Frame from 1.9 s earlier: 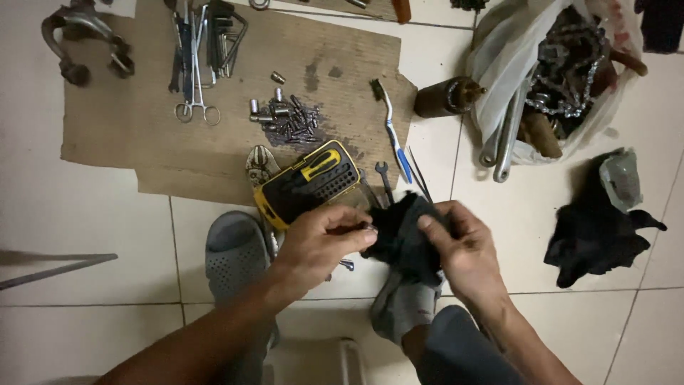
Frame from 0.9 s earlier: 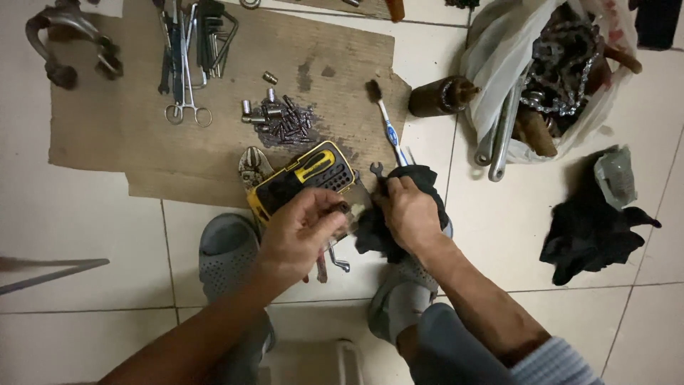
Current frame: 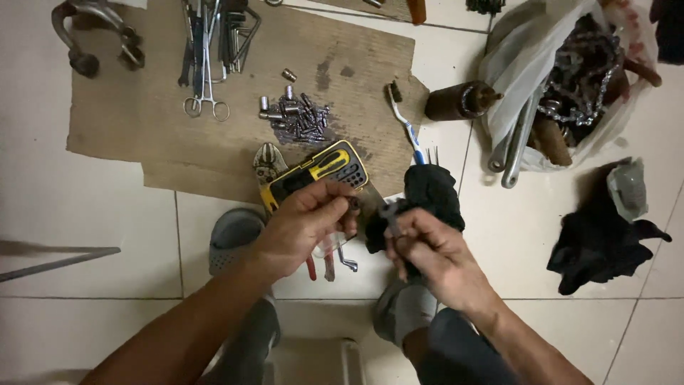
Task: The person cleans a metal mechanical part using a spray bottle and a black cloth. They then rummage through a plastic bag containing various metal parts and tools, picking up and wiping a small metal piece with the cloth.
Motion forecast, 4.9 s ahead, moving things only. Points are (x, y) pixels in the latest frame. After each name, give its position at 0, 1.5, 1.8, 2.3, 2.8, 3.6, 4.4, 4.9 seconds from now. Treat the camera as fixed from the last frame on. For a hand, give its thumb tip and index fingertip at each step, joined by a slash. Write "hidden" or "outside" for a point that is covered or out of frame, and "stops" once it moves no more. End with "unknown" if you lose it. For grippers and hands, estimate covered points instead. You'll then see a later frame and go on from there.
yellow screwdriver bit case: (315, 176) (315, 176) (315, 176) (315, 176) (315, 176) (315, 176) (316, 185) (362, 163)
left hand: (344, 205)/(354, 195) (345, 195)/(354, 224) (347, 195)/(352, 218) (353, 197)/(345, 215) (359, 205)/(367, 212) (348, 207)/(356, 203) (279, 179)/(278, 191) (294, 187)/(286, 186)
right hand: (399, 242)/(392, 237) (408, 227)/(400, 210) (401, 239)/(390, 228) (408, 237)/(401, 220) (403, 231)/(385, 233) (408, 227)/(399, 224) (356, 175)/(363, 173) (409, 165)/(407, 168)

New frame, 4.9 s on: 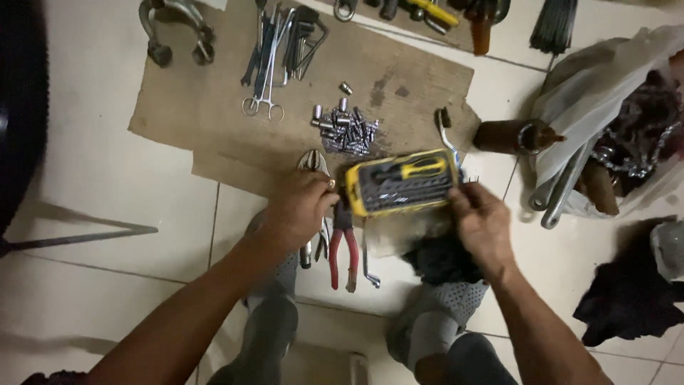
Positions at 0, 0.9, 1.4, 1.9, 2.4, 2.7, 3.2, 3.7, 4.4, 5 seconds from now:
yellow screwdriver bit case: (403, 183) (423, 168) (359, 218) (318, 213) (212, 141) (204, 139) stops
small dark open-end wrench: hidden (485, 179) (447, 194) (412, 209) (380, 222) (376, 231) (376, 231) (377, 216) (371, 221) hidden
dark open-end spanner: hidden hidden hidden (405, 208) (405, 208) (405, 208) (390, 216) (387, 217) (379, 216) (387, 201)
left hand: (335, 197)/(327, 194) (368, 260)/(359, 249) (308, 231)/(308, 222) (279, 191)/(274, 195) (162, 156)/(168, 178) (156, 155)/(174, 167) (176, 174)/(176, 177) (322, 222)/(312, 222) (332, 222)/(327, 221) (331, 226)/(327, 223)
right hand: (453, 192)/(450, 195) (470, 186)/(470, 193) (416, 228)/(413, 229) (376, 227)/(377, 234) (378, 236)/(380, 215) (414, 254)/(400, 231) (392, 225)/(393, 202) (385, 239)/(394, 231) (385, 229)/(388, 226) (402, 215)/(404, 214)

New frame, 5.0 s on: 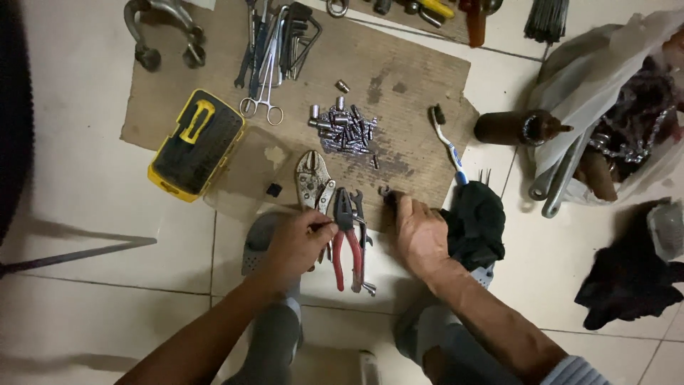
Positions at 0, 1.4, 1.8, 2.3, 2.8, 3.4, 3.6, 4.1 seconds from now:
silver locking pliers: (314, 195) (324, 202) (325, 205) (336, 207) (383, 194) (397, 152) (399, 128) (440, 53)
red-handled pliers: (345, 236) (346, 238) (343, 240) (356, 237) (396, 206) (425, 140) (435, 113) (452, 80)
long silver combination wrench: (362, 241) (362, 252) (356, 258) hidden hidden hidden hidden hidden
left hand: (335, 227)/(330, 224) (340, 217)/(321, 227) (339, 220)/(322, 228) (347, 220)/(333, 235) (391, 208)/(358, 223) (408, 166)/(374, 178) (401, 146)/(386, 153) (438, 83)/(418, 76)
right hand: (404, 212)/(406, 211) (352, 248)/(357, 239) (349, 248)/(361, 240) (367, 246)/(371, 238) (405, 219)/(416, 212) (440, 159)/(446, 147) (445, 129)/(452, 122) (452, 100)/(463, 96)

